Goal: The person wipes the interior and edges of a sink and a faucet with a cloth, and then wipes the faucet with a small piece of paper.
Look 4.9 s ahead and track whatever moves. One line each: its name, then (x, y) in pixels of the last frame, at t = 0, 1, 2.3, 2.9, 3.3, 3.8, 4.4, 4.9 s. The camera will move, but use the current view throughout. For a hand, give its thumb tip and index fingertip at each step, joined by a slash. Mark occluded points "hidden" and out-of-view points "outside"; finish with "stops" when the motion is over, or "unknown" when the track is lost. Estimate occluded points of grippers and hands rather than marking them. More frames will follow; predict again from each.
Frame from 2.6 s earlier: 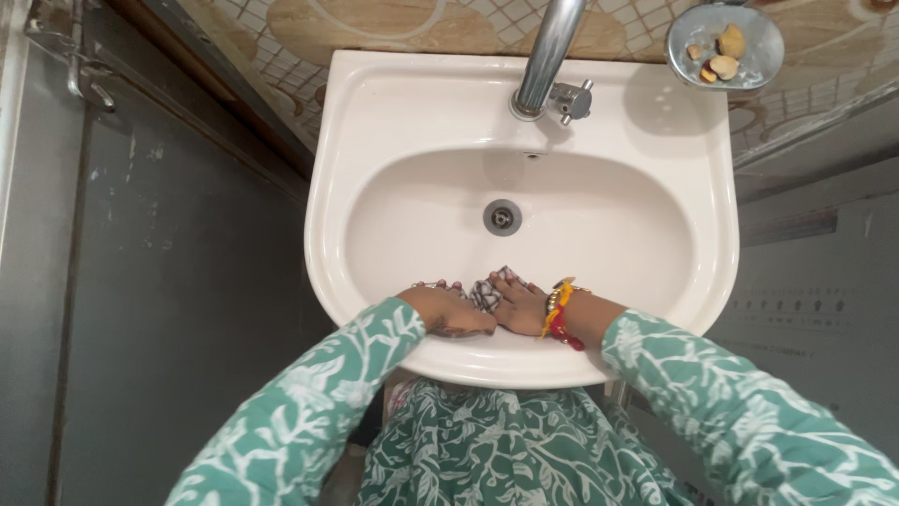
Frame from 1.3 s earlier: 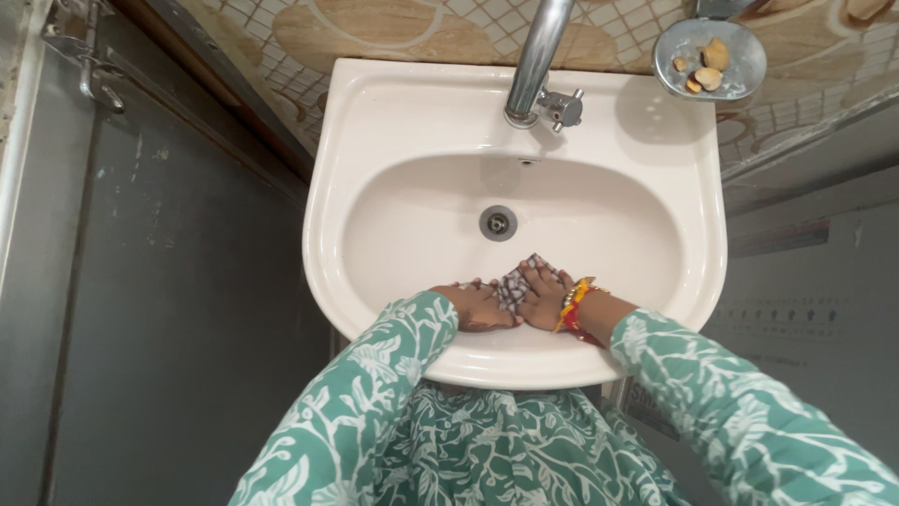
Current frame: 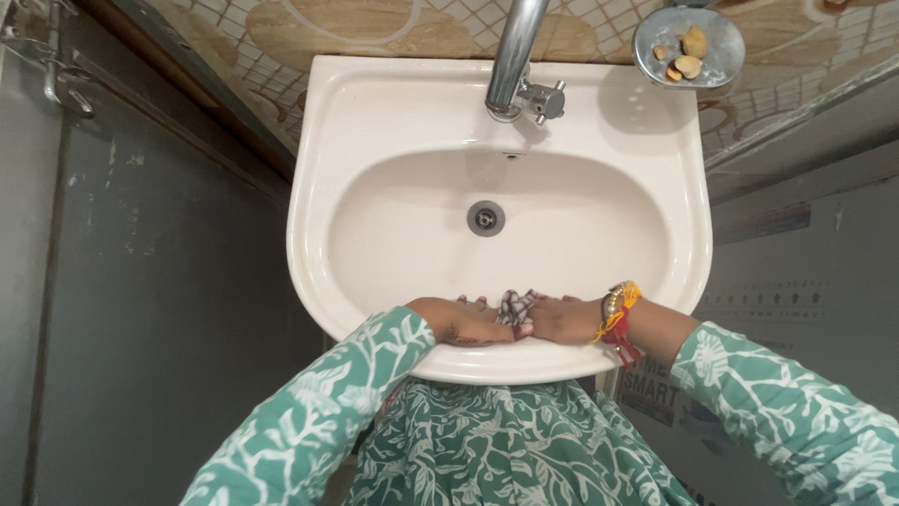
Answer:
checkered cloth: (514, 308) (458, 298) (511, 277) (483, 266) (478, 259) (476, 251) (481, 261) (483, 295)
left hand: (529, 333)/(501, 312) (451, 326)/(424, 309) (519, 311)/(511, 300) (489, 294)/(471, 269) (486, 291)/(466, 256) (491, 284)/(467, 241) (474, 295)/(468, 262) (495, 330)/(487, 306)
right hand: (537, 339)/(529, 335) (478, 325)/(479, 323) (516, 313)/(509, 299) (486, 295)/(490, 278) (481, 290)/(482, 267) (479, 282)/(482, 258) (483, 294)/(488, 272) (502, 325)/(498, 320)

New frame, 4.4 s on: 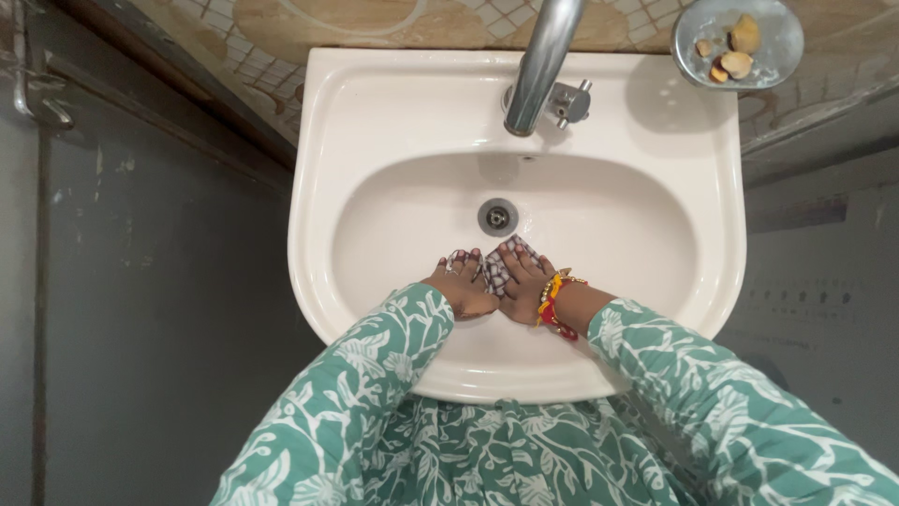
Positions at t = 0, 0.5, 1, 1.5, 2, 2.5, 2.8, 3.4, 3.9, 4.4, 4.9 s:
checkered cloth: (496, 267) (497, 303) (509, 325) (503, 294) (504, 273) (501, 277) (502, 295) (510, 322) (506, 310) (508, 290) (504, 265)
left hand: (489, 304)/(483, 267) (512, 344)/(502, 315) (523, 369)/(502, 354) (529, 332)/(504, 299) (520, 321)/(499, 286) (519, 321)/(492, 283) (524, 336)/(492, 301) (537, 376)/(510, 330) (534, 359)/(504, 327) (528, 345)/(500, 301) (508, 304)/(483, 255)
right hand: (498, 302)/(502, 277) (517, 333)/(513, 326) (518, 349)/(501, 334) (514, 327)/(510, 309) (509, 309)/(510, 284) (503, 311)/(510, 291) (512, 325)/(507, 307) (539, 355)/(533, 355) (524, 345)/(529, 342) (528, 333)/(515, 322) (518, 291)/(519, 258)

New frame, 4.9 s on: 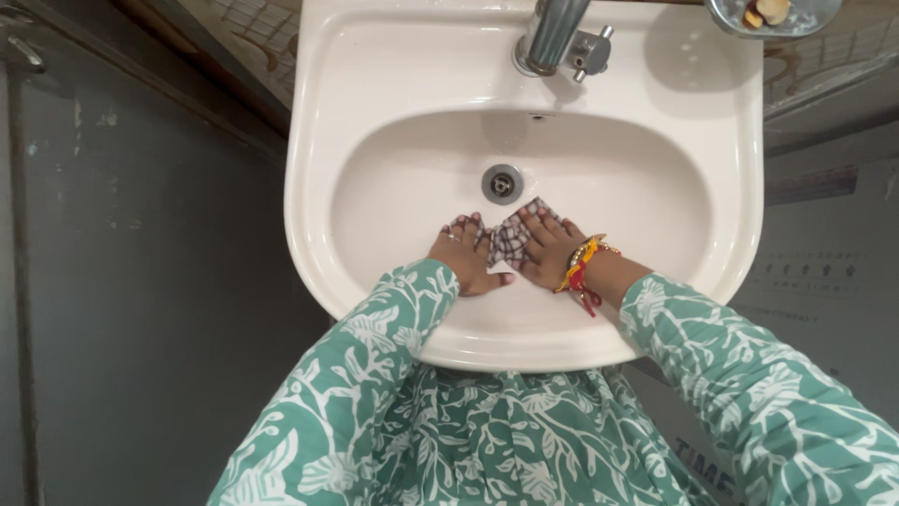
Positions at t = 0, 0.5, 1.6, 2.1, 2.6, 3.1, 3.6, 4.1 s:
checkered cloth: (507, 239) (507, 246) (491, 186) (499, 262) (495, 239) (451, 252) (483, 290) (500, 305)
left hand: (510, 278)/(486, 229) (442, 264)/(440, 251) (429, 186)/(437, 181) (433, 261)/(444, 258) (494, 277)/(480, 242) (445, 291)/(443, 264) (487, 327)/(482, 320) (497, 343)/(492, 318)
right hand: (521, 265)/(522, 233) (560, 269)/(554, 247) (568, 190)/(565, 180) (556, 261)/(544, 259) (493, 277)/(504, 246) (458, 293)/(456, 264) (506, 320)/(500, 298) (525, 355)/(525, 315)

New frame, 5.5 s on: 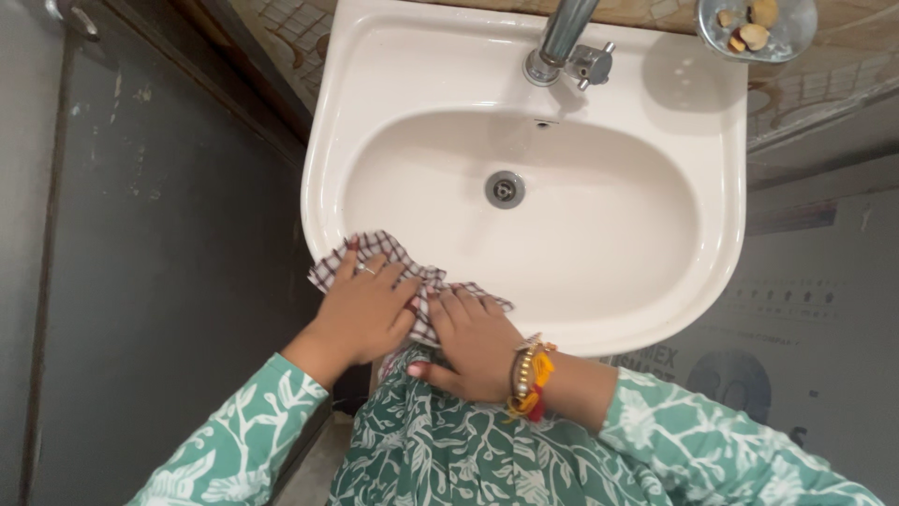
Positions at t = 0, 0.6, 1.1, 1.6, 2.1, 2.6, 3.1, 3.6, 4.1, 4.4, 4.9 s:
checkered cloth: (419, 282) (539, 315) (533, 313) (479, 313) (414, 294) (385, 263) (415, 246) (445, 272) (421, 280) (433, 263) (509, 273)
left hand: (409, 312)/(414, 276) (528, 348)/(525, 316) (529, 342)/(521, 309) (482, 343)/(473, 308) (410, 340)/(407, 290) (384, 300)/(374, 249) (419, 275)/(410, 251) (445, 299)/(441, 289) (422, 310)/(408, 302) (431, 292)/(422, 285) (505, 299)/(499, 282)
right hand: (414, 370)/(434, 297) (558, 333)/(554, 312) (554, 335)/(544, 291) (501, 341)/(489, 294) (441, 340)/(425, 291) (397, 304)/(392, 249) (428, 283)/(423, 254) (461, 306)/(455, 279) (431, 315)/(428, 280) (445, 294)/(436, 274) (515, 301)/(526, 289)

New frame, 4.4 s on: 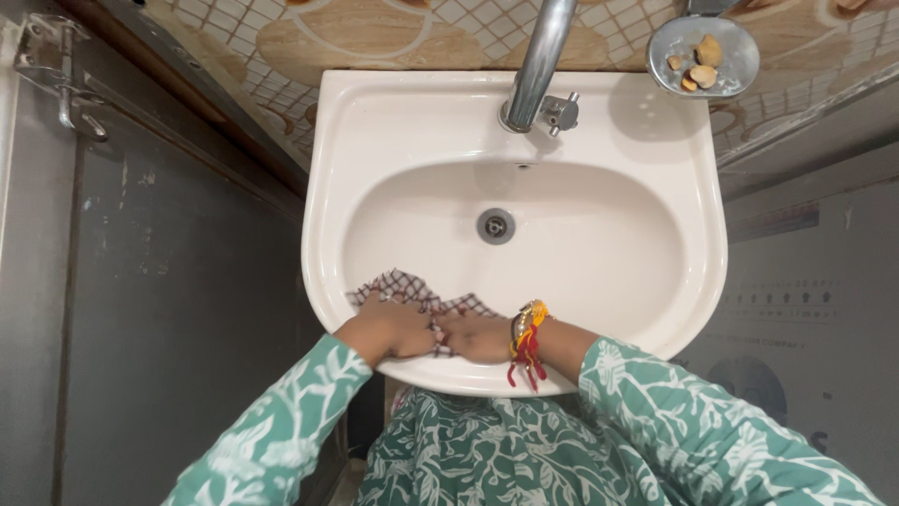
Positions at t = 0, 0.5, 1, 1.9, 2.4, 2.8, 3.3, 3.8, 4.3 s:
checkered cloth: (430, 306) (504, 308) (501, 338) (477, 311) (538, 314) (525, 339) (472, 324) (511, 297) (538, 322)
left hand: (430, 337)/(421, 329) (502, 336)/(495, 318) (488, 355)/(478, 351) (476, 338)/(469, 316) (531, 342)/(526, 319) (522, 370)/(510, 340) (474, 352)/(459, 337) (517, 332)/(505, 307) (541, 348)/(528, 331)
right hand: (443, 337)/(433, 316) (512, 336)/(522, 321) (505, 357)/(547, 368) (489, 343)/(486, 336) (565, 352)/(553, 342) (538, 380)/(535, 355) (481, 356)/(464, 337) (525, 329)/(515, 310) (556, 349)/(549, 334)

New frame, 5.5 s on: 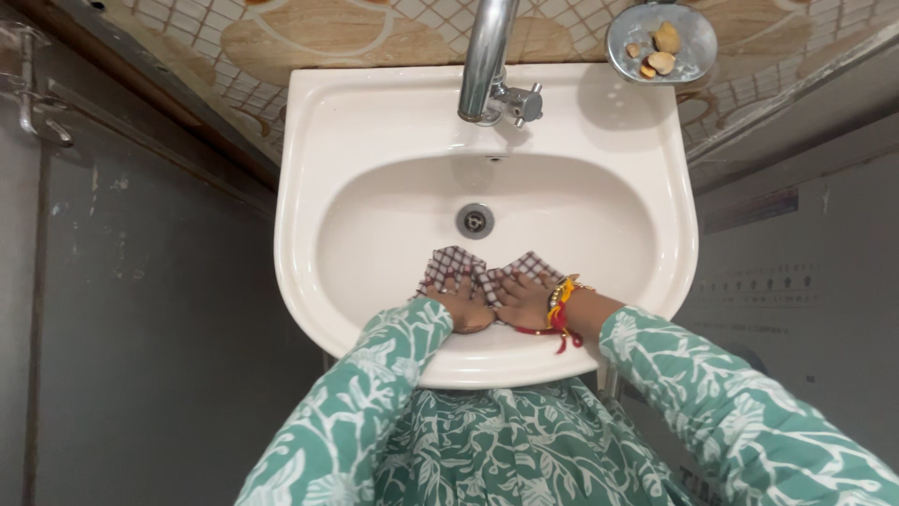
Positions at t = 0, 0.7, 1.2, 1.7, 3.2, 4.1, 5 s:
checkered cloth: (486, 277) (509, 316) (396, 165) (319, 96) (334, 90) (328, 92) (354, 83)
left hand: (487, 318)/(477, 293) (493, 324)/(489, 321) (369, 184)/(375, 172) (330, 148)/(325, 105) (374, 171)/(349, 114) (368, 189)/(334, 121) (387, 176)/(363, 107)
right hand: (499, 316)/(496, 292) (523, 310)/(527, 315) (425, 174)/(426, 177) (361, 136)/(353, 101) (372, 138)/(365, 88) (361, 144)/(345, 93) (385, 128)/(381, 80)

